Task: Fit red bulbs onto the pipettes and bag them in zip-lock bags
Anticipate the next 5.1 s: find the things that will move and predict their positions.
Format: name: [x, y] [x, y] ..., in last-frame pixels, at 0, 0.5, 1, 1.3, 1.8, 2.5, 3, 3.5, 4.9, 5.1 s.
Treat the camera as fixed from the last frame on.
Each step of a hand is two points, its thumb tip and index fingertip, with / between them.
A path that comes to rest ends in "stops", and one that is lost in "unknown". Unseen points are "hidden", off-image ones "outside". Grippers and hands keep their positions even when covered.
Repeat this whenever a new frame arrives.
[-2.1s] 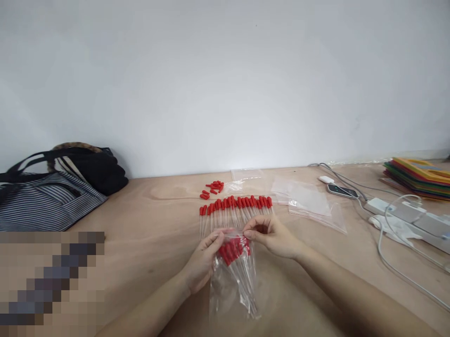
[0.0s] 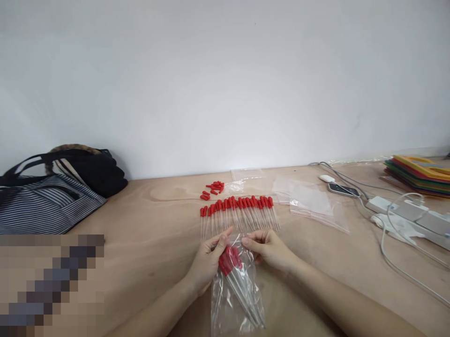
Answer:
zip-lock bag of red-bulb pipettes: [237, 284] [245, 284] [246, 286] [248, 291] [247, 295] [251, 291] [250, 295] [223, 282] [226, 267] [226, 268]
left hand: [230, 236]/[233, 229] [233, 244]/[231, 248] [239, 243]/[238, 248] [240, 248]/[237, 256] [238, 250]/[235, 256] [231, 253]/[228, 261] [229, 251]/[227, 259] [235, 238]/[233, 248] [238, 287]/[241, 295] [239, 289]/[241, 294]
right hand: [242, 240]/[244, 249] [246, 239]/[250, 249] [245, 244]/[244, 249] [248, 250]/[247, 255] [244, 250]/[244, 254] [248, 247]/[249, 252] [246, 249]/[248, 256] [253, 244]/[242, 244] [250, 281]/[247, 282] [249, 281]/[247, 283]

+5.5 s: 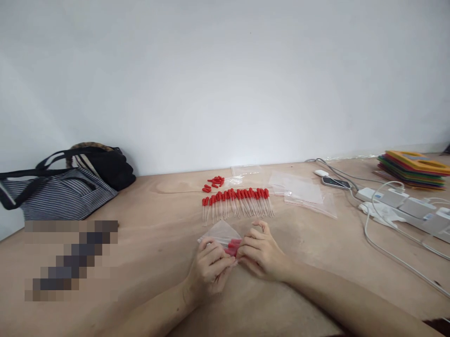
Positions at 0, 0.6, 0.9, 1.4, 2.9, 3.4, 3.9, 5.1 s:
zip-lock bag of red-bulb pipettes: [222, 244] [224, 246] [224, 245] [227, 246] [227, 249] [171, 216] hidden [174, 207]
left hand: [232, 261]/[236, 267] [232, 259]/[235, 268] [229, 262]/[235, 270] [238, 281]/[238, 273] [235, 217]/[231, 223] [174, 198]/[178, 200] unknown
right hand: [242, 256]/[240, 258] [239, 256]/[239, 257] [248, 246]/[246, 248] [257, 236]/[256, 242] [241, 238]/[247, 245] [261, 220]/[267, 230] [269, 216]/[269, 222] [268, 204]/[261, 206]

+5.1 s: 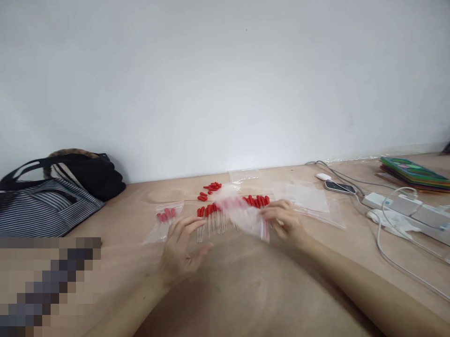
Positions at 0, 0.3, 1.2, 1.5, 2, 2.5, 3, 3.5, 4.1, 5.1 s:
clear zip-lock bag: [243, 217] [234, 275] [222, 268] [221, 264] [220, 263] [220, 263] [219, 261] [221, 263] stops
pipette with red bulb: hidden hidden [272, 211] [272, 211] [271, 212] [274, 212] [249, 245] [224, 271] hidden hidden
pipette with red bulb: hidden hidden hidden hidden hidden hidden [272, 211] [272, 211] [272, 211] [264, 232]
left hand: [207, 242]/[207, 225] [233, 300]/[224, 261] [245, 296]/[236, 238] [241, 286]/[235, 238] [237, 286]/[235, 239] [237, 286]/[235, 238] [236, 281]/[233, 235] [239, 281]/[238, 237] [237, 285]/[237, 237] [241, 285]/[236, 234]
right hand: [271, 216]/[263, 219] [252, 255]/[249, 265] [248, 272]/[235, 258] [253, 251]/[246, 240] [264, 201]/[268, 199] [273, 200]/[271, 196] [259, 235]/[259, 233] [241, 264]/[239, 262] [267, 199]/[270, 203] [267, 215]/[270, 211]

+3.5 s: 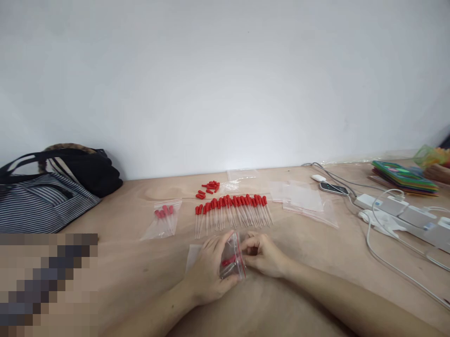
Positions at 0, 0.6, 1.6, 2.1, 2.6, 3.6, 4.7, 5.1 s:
pipette with red bulb: [269, 210] [268, 210] [261, 229] [260, 236] [233, 263] hidden hidden hidden
pipette with red bulb: hidden hidden hidden [268, 210] [268, 210] [271, 211] [259, 236] [239, 260]
left hand: [235, 276]/[235, 233] [233, 280]/[234, 234] [237, 280]/[233, 231] [228, 291]/[227, 242] [227, 290]/[231, 247] [227, 290]/[235, 250] [225, 287]/[225, 239] [225, 288]/[224, 240]
right hand: [238, 260]/[235, 258] [263, 198]/[267, 202] [264, 213]/[266, 210] [266, 224]/[270, 219] [247, 257]/[245, 256] [267, 202]/[267, 200] [269, 227]/[271, 222] [249, 261]/[253, 256]

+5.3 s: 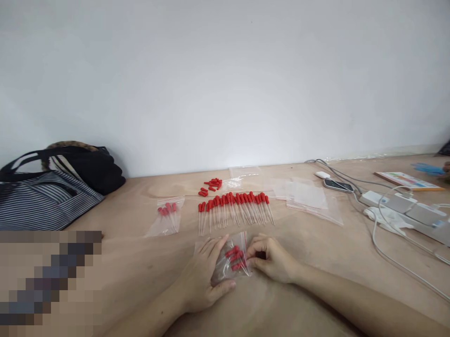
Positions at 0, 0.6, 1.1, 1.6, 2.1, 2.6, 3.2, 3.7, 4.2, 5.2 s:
pipette with red bulb: [270, 210] [267, 209] [261, 218] [268, 230] [245, 258] [233, 271] hidden hidden hidden hidden
pipette with red bulb: hidden hidden hidden [268, 209] [268, 209] [268, 209] [268, 209] [275, 210] [266, 234] [240, 259]
left hand: [230, 285]/[229, 238] [230, 285]/[229, 239] [230, 285]/[230, 240] [230, 284]/[230, 240] [230, 285]/[230, 239] [230, 285]/[230, 240] [228, 291]/[230, 245] stops
right hand: [246, 264]/[245, 268] [262, 202]/[266, 201] [267, 208]/[267, 208] [274, 224]/[276, 215] [261, 248]/[256, 243] [247, 265]/[243, 268] [273, 204]/[274, 204] [273, 203]/[273, 198] [268, 224]/[270, 217] [250, 254]/[249, 255]

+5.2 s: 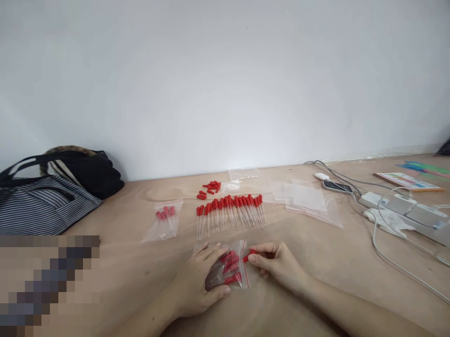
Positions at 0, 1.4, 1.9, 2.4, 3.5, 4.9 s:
clear zip-lock bag: [221, 265] [217, 269] [215, 276] [222, 273] [225, 264] [240, 285]
left hand: [226, 292]/[230, 251] [228, 261]/[235, 247] [234, 243]/[235, 248] [237, 248]/[242, 241] [229, 287]/[238, 255] [232, 243]/[234, 242]
right hand: [248, 259]/[248, 260] [241, 248]/[243, 249] [239, 245]/[239, 250] [242, 249]/[245, 258] [246, 258]/[250, 270] [249, 248]/[250, 252]

